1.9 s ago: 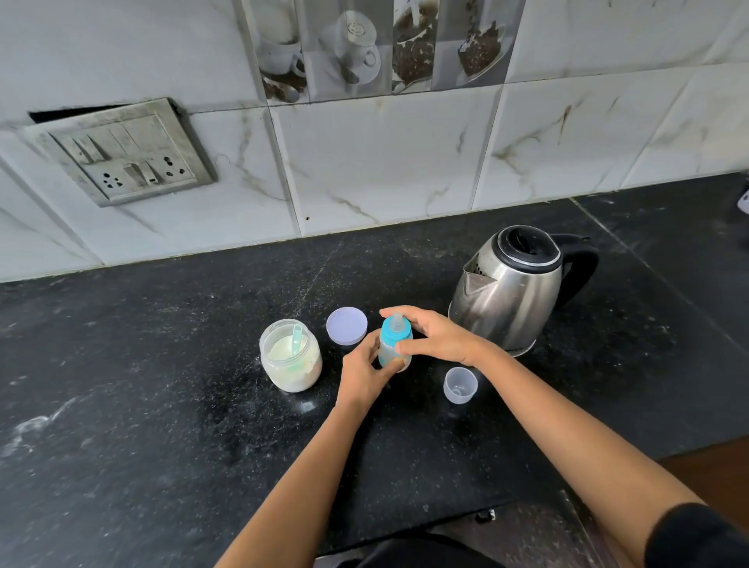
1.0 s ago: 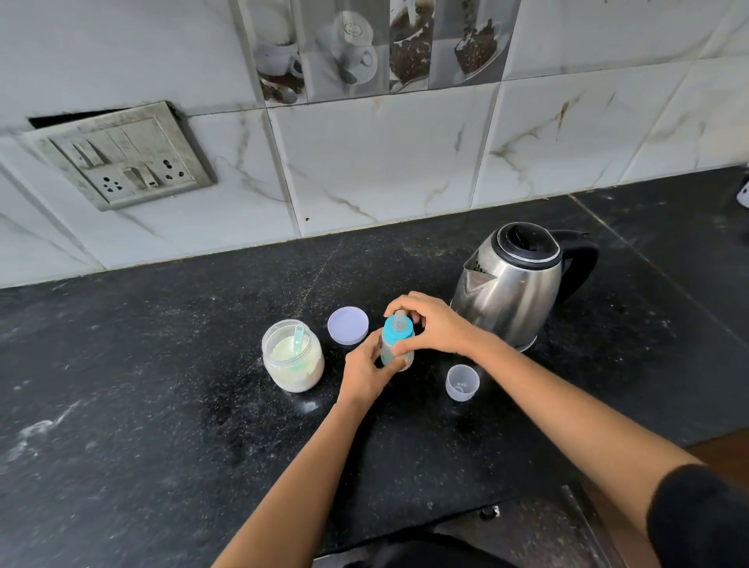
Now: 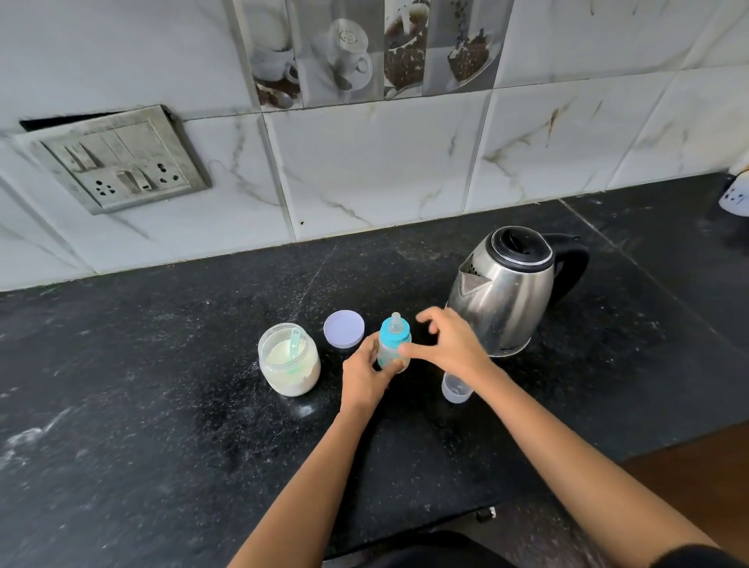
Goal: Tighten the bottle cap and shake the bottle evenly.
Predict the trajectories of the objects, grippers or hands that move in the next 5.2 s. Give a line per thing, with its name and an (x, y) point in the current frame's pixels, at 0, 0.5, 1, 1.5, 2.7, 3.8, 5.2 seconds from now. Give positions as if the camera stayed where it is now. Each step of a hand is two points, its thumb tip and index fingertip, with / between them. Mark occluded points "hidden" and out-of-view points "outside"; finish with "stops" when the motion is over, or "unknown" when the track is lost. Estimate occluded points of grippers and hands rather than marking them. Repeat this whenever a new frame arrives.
baby bottle with blue collar: (394, 345) (395, 347) (394, 347) (392, 346) (424, 333) (447, 311) (463, 306)
clear plastic bottle cap: (456, 389) (447, 353) (394, 313) (395, 325) (427, 290) (427, 260) (470, 254)
left hand: (404, 364)/(390, 332) (401, 366)/(385, 334) (402, 364)/(389, 335) (401, 362)/(389, 335) (376, 384)/(360, 366) (376, 409)/(360, 387) (379, 408)/(355, 383)
right hand: (398, 351)/(417, 321) (435, 340)/(424, 340) (389, 323)/(385, 293) (382, 344)/(393, 312) (423, 288)/(422, 277) (445, 271)/(400, 278) (480, 264)/(433, 256)

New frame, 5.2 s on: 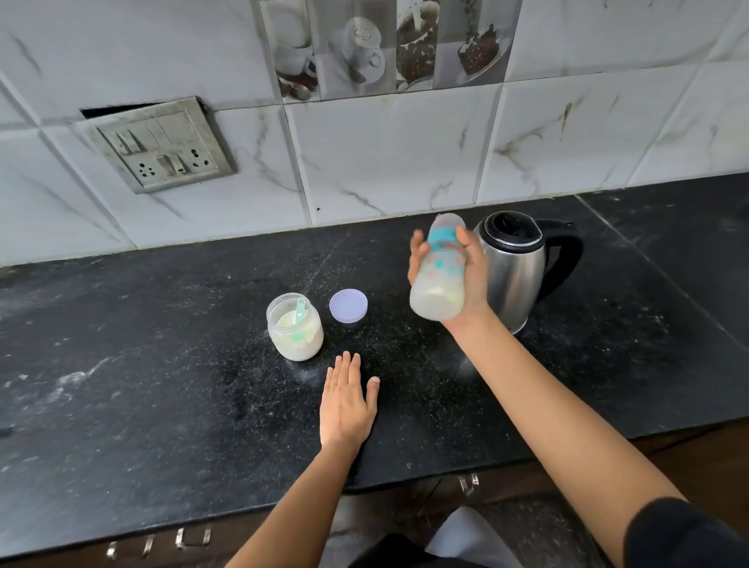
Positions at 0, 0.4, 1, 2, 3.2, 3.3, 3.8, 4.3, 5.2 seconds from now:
baby bottle with blue collar: (441, 273) (430, 270) (424, 275) (418, 274) (413, 293) (416, 286) (416, 292) (391, 313) (396, 310)
clear plastic bottle cap: (447, 224) (431, 226) (428, 227) (425, 228) (409, 237) (417, 230) (420, 241) (381, 255) (392, 253)
right hand: (452, 232)/(420, 229) (440, 226)/(409, 232) (427, 226)/(407, 237) (419, 222)/(403, 237) (416, 238)/(396, 245) (416, 233)/(399, 241) (419, 241)/(401, 253) (382, 256)/(362, 261) (393, 253)/(374, 268)

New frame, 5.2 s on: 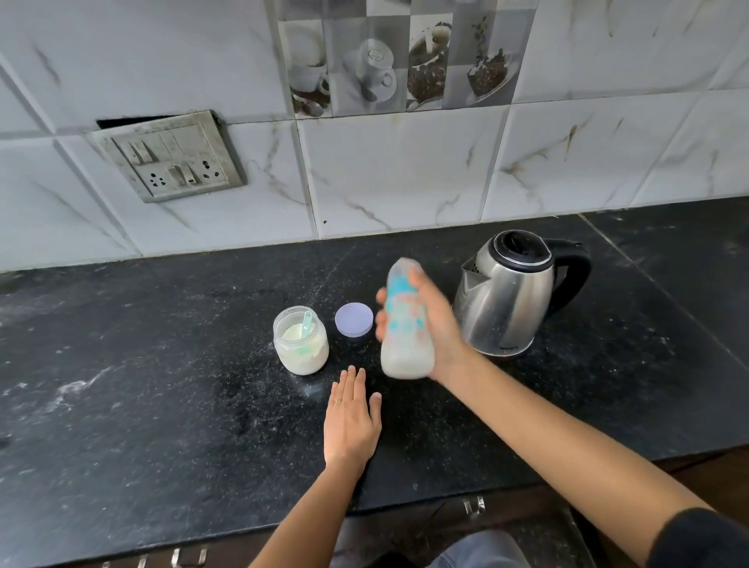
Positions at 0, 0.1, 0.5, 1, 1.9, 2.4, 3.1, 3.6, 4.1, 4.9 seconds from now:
baby bottle with blue collar: (406, 328) (404, 339) (416, 318) (420, 321) (427, 296) (413, 325) (417, 322) (411, 310) (403, 343) (420, 299)
clear plastic bottle cap: (404, 271) (398, 284) (419, 265) (423, 262) (437, 248) (409, 265) (418, 265) (420, 260) (398, 284) (430, 254)
right hand: (405, 271)/(385, 285) (395, 284)/(383, 283) (414, 266)/(398, 276) (419, 267)/(404, 272) (432, 247)/(414, 256) (406, 269)/(395, 268) (415, 268)/(402, 269) (416, 258)/(399, 272) (393, 285)/(381, 284) (428, 249)/(408, 263)

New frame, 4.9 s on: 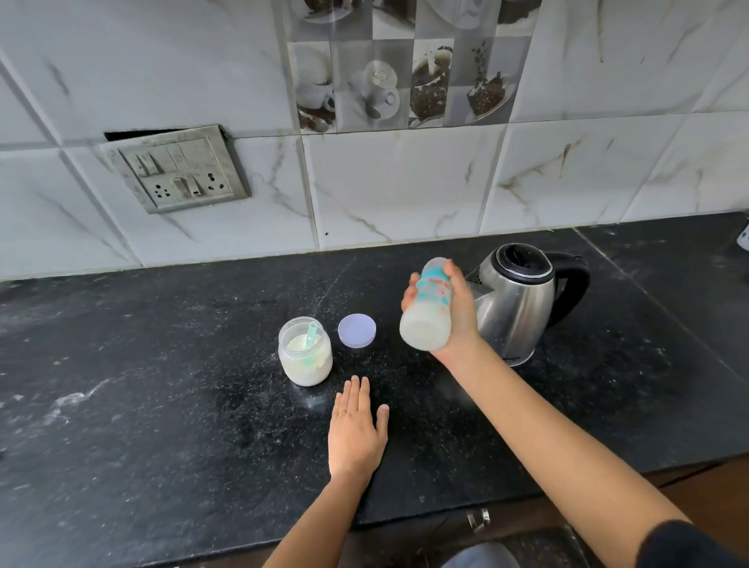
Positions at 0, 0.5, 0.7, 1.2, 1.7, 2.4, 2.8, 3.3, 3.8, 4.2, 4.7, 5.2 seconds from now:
baby bottle with blue collar: (428, 309) (414, 336) (429, 297) (413, 346) (417, 306) (421, 295) (427, 292) (415, 337) (432, 299) (438, 300) (420, 311) (419, 317)
clear plastic bottle cap: (438, 266) (407, 276) (438, 250) (407, 286) (424, 254) (433, 246) (437, 244) (408, 279) (444, 252) (446, 248) (419, 253) (420, 261)
right hand: (436, 261)/(416, 274) (408, 278)/(391, 279) (435, 247)/(415, 262) (407, 288)/(393, 285) (421, 254)/(401, 267) (427, 242)/(409, 253) (431, 243)/(413, 254) (410, 280)/(398, 277) (439, 250)/(419, 262) (444, 249)/(425, 261) (419, 251)/(401, 258) (417, 260)/(400, 271)

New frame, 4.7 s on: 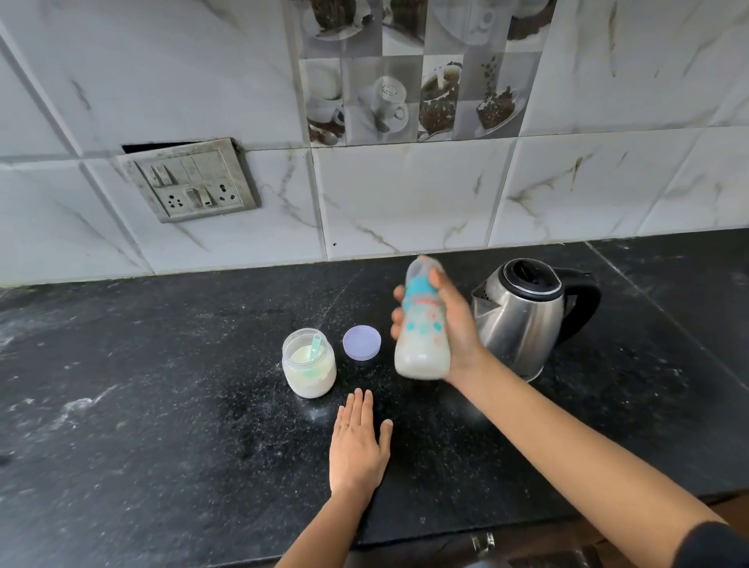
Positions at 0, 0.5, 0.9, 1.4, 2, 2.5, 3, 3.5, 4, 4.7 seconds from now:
baby bottle with blue collar: (423, 327) (422, 333) (414, 356) (435, 323) (418, 331) (415, 328) (414, 336) (416, 330) (405, 332) (408, 325)
clear plastic bottle cap: (423, 268) (424, 276) (408, 296) (448, 279) (423, 270) (422, 269) (416, 278) (422, 274) (403, 274) (417, 276)
right hand: (423, 267)/(405, 272) (421, 276)/(404, 286) (411, 298)/(398, 292) (444, 274)/(424, 287) (417, 275)/(407, 275) (415, 273)/(412, 271) (410, 280)/(406, 277) (417, 276)/(397, 286) (400, 276)/(391, 278) (412, 273)/(397, 284)

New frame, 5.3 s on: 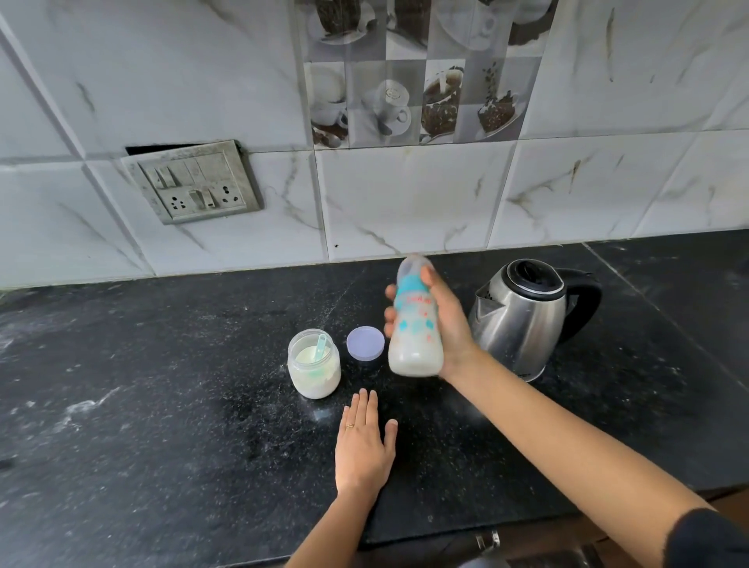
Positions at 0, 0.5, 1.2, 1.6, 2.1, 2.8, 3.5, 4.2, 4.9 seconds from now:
baby bottle with blue collar: (415, 324) (418, 328) (429, 342) (433, 332) (438, 323) (438, 343) (433, 342) (426, 335) (428, 332)
clear plastic bottle cap: (413, 267) (414, 269) (420, 283) (430, 274) (448, 272) (434, 284) (430, 283) (423, 277) (423, 274)
right hand: (412, 269)/(395, 273) (416, 266)/(391, 281) (423, 285)/(407, 285) (430, 274)/(416, 274) (448, 271)/(426, 284) (438, 282)/(418, 290) (434, 280)/(411, 292) (428, 276)/(404, 287) (424, 271)/(404, 279)

